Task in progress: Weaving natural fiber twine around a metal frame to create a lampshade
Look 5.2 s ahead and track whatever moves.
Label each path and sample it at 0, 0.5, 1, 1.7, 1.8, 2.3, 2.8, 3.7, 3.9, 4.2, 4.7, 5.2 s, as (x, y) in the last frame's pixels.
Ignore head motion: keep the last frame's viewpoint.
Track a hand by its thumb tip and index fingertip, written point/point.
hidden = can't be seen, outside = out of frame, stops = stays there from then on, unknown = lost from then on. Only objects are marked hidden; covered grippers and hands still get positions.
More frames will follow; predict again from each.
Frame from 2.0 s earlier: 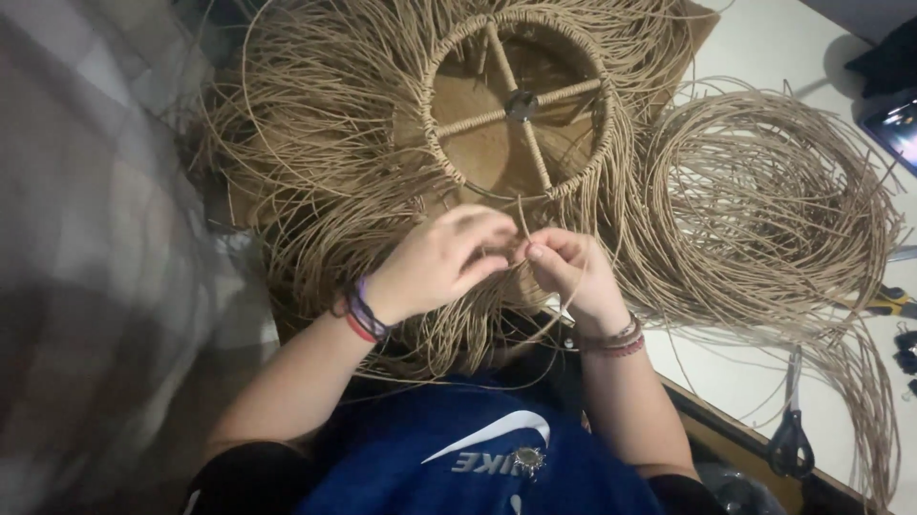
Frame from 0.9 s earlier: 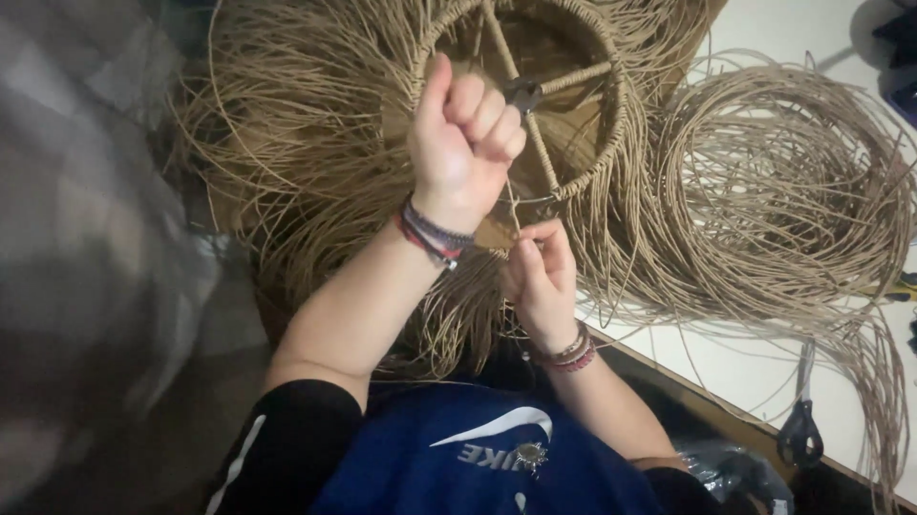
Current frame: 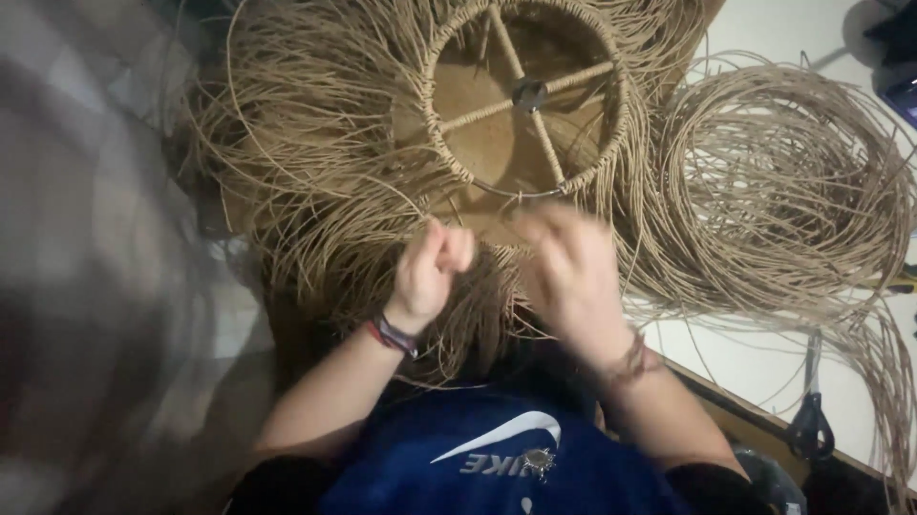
tan twine strand: (433, 222) (353, 255) hidden hidden hidden hidden hidden hidden hidden hidden hidden hidden
tan twine strand: hidden hidden hidden hidden (722, 221) (743, 304) (650, 351) (559, 359) (544, 366) (532, 387) (528, 324) (545, 341)
left hand: (431, 218)/(437, 269) (354, 238)/(386, 237) (627, 298)/(622, 301) (724, 220)/(730, 219) (712, 212)/(714, 215) (702, 301)/(727, 302) (664, 267)/(684, 248) (555, 281)/(589, 321) (473, 240)/(483, 278) (467, 242)/(487, 272) (524, 290)/(544, 268) (541, 316)/(546, 311)
right hand: (530, 253)/(522, 224) (478, 190)/(511, 207) (591, 319)/(591, 308) (758, 313)/(751, 283) (752, 310)/(737, 277) (856, 313)/(831, 264) (654, 382)/(642, 406) (559, 362)/(542, 396) (570, 401)/(563, 431) (586, 386)/(559, 384) (536, 329)/(514, 315) (548, 361)/(523, 360)

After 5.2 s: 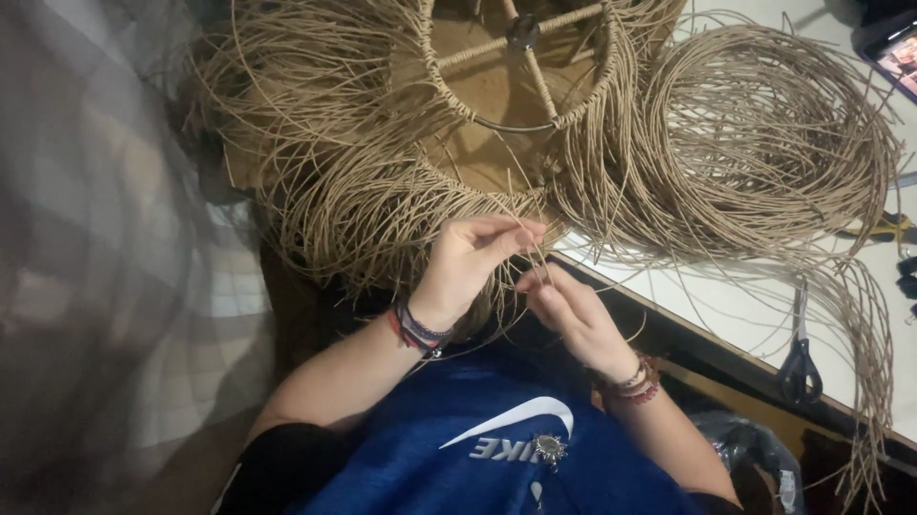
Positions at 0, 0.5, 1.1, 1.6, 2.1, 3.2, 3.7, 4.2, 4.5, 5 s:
tan twine strand: (539, 265) (534, 266) (559, 298) (538, 290) (515, 261) (519, 189) (526, 160) (536, 210) (539, 197) (547, 153)
left hand: (534, 233)/(539, 230) (539, 238)/(537, 234) (535, 290)/(575, 246) (525, 326)/(544, 237) (429, 244)/(441, 238) (483, 249)/(489, 221) (513, 173)/(511, 168) (523, 227)/(528, 221) (532, 216)/(534, 217) (544, 123)/(538, 138)
right hand: (542, 287)/(518, 292) (536, 277)/(521, 273) (547, 292)/(543, 298) (552, 298)/(552, 295) (610, 273)/(593, 279) (566, 191)/(560, 192) (537, 146)/(554, 80) (548, 216)/(540, 199) (543, 198)/(555, 205) (561, 175)/(551, 167)

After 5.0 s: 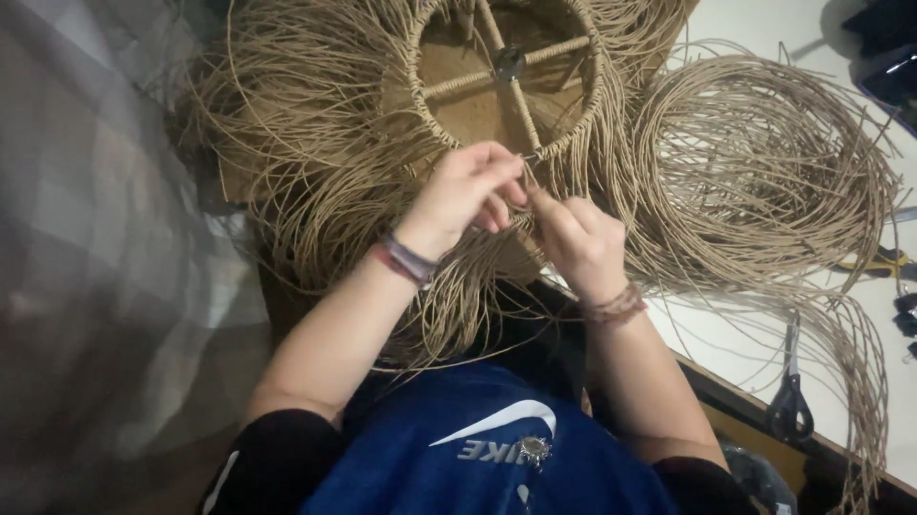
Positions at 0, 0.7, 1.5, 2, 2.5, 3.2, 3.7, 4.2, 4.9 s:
tan twine strand: (527, 183) (454, 232) (492, 243) (483, 203) (489, 171) (420, 197) (394, 180) (395, 298) hidden
left hand: (523, 155)/(519, 169) (408, 229)/(368, 217) (497, 147)/(516, 122) (461, 165)/(477, 206) (435, 17)/(432, 74) (417, 203)/(424, 254) (397, 195)/(394, 237) (392, 264)/(375, 295) (705, 227)/(684, 227)
right hand: (542, 205)/(532, 197) (527, 219)/(504, 222) (520, 225)/(498, 229) (494, 217)/(496, 208) (503, 225)/(501, 227) (476, 267)/(474, 266) (459, 164)/(480, 169) (487, 209)/(485, 164) (656, 309)/(654, 303)

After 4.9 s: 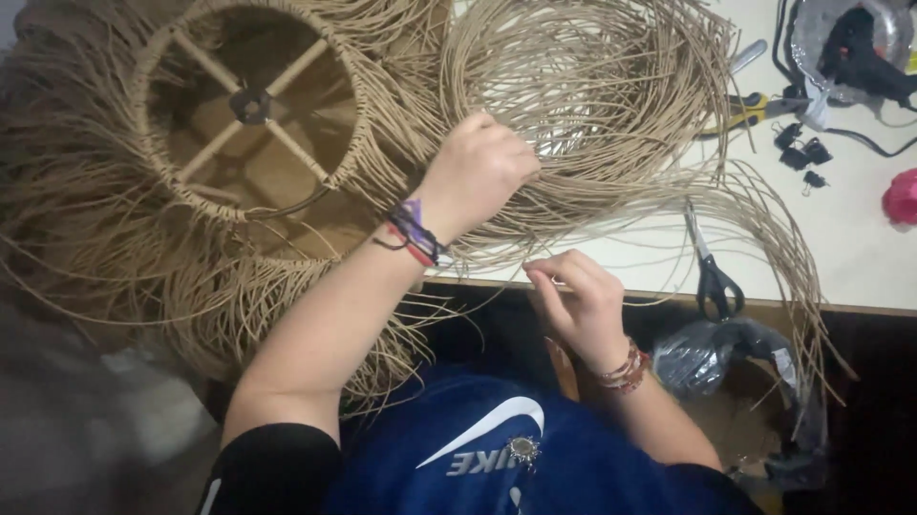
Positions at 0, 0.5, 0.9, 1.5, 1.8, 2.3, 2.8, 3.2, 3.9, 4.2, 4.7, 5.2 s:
tan twine strand: (539, 169) (554, 179) (506, 315) (451, 303) (453, 285) (440, 298) (395, 304) (404, 279) (397, 280) (417, 313) (399, 322) (434, 366)
left hand: (541, 168)/(526, 175) (464, 164)/(480, 157) (385, 218)/(456, 176) (426, 239)/(456, 239) (476, 314)/(478, 346) (432, 314)/(453, 281) (252, 224)/(300, 220) (176, 231)/(220, 213) (327, 257)/(335, 241) (368, 279)/(389, 283) (361, 294)/(382, 304) (402, 377)/(413, 331)
right hand: (527, 273)/(524, 267) (678, 195)/(651, 166) (564, 241)/(553, 278) (467, 325)/(489, 331) (464, 206)/(440, 189) (445, 275)/(436, 282) (464, 320)/(458, 332) (460, 305)/(455, 308) (450, 287)/(457, 301) (453, 286)/(454, 300) (429, 316)/(426, 339) (444, 355)/(452, 361)

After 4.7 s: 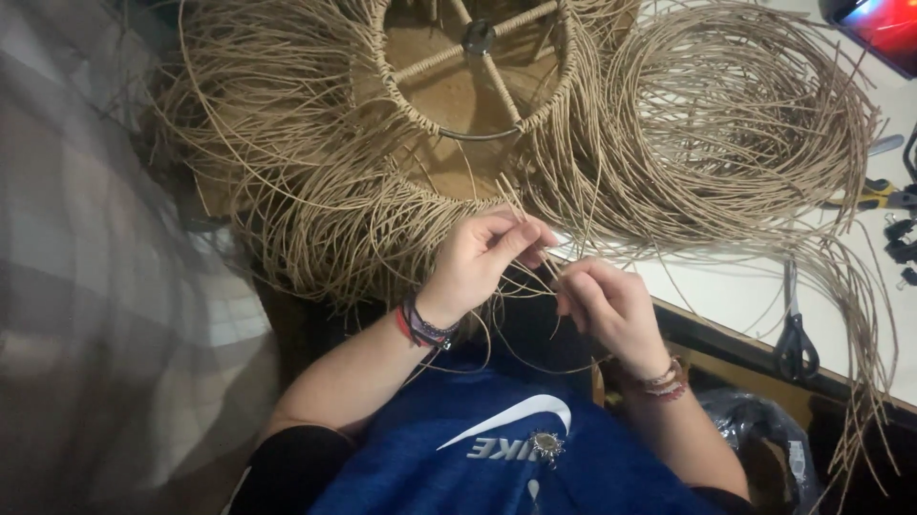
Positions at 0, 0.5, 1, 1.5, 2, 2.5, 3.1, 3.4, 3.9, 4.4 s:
tan twine strand: (547, 265) (573, 313) (526, 275) (491, 230) (476, 214) (503, 173) (507, 193) (515, 165) (526, 139) (513, 195)
left hand: (537, 224)/(546, 242) (552, 310)/(598, 264) (519, 313)/(536, 223) (399, 212)/(408, 211) (365, 207)/(378, 207) (494, 203)/(500, 181) (506, 226)/(503, 225) (502, 139)/(508, 156) (514, 121)/(507, 126) (502, 201)/(497, 193)
right hand: (571, 270)/(555, 292) (569, 311)/(573, 319) (535, 283)/(541, 281) (575, 253)/(577, 260) (573, 242)/(574, 234) (501, 115)/(493, 100) (520, 193)/(496, 177) (516, 187)/(532, 193) (531, 168)/(531, 147) (521, 179)/(507, 189)

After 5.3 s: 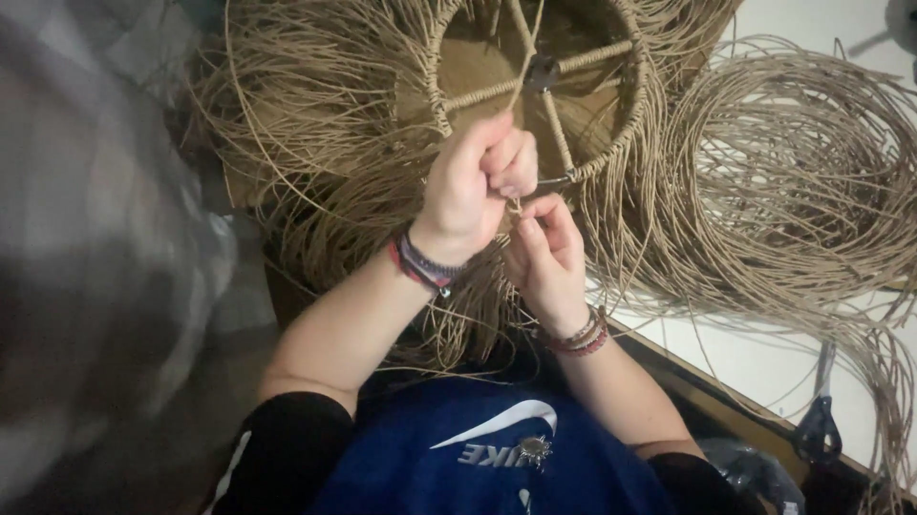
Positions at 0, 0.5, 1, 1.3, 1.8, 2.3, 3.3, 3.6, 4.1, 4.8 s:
tan twine strand: (514, 200) (517, 178) (464, 208) (452, 204) hidden hidden hidden hidden hidden hidden
tan twine strand: hidden hidden hidden hidden hidden hidden (757, 305) (692, 393) (614, 408) (534, 333)
left hand: (503, 115)/(474, 175) (476, 3)/(460, 68) (450, 209)/(458, 259) (454, 216)/(440, 258) (412, 260)/(378, 261) (591, 298)/(586, 286) (715, 287)/(721, 282) (712, 259)/(725, 251) (623, 304)/(632, 315) (537, 346)/(550, 363)
right hand: (527, 220)/(522, 215) (525, 238)/(527, 247) (480, 278)/(481, 253) (510, 193)/(504, 165) (492, 180)/(512, 184) (646, 331)/(635, 326) (857, 337)/(820, 304) (794, 353)/(739, 360) (709, 388)/(693, 426) (595, 259)/(560, 256)

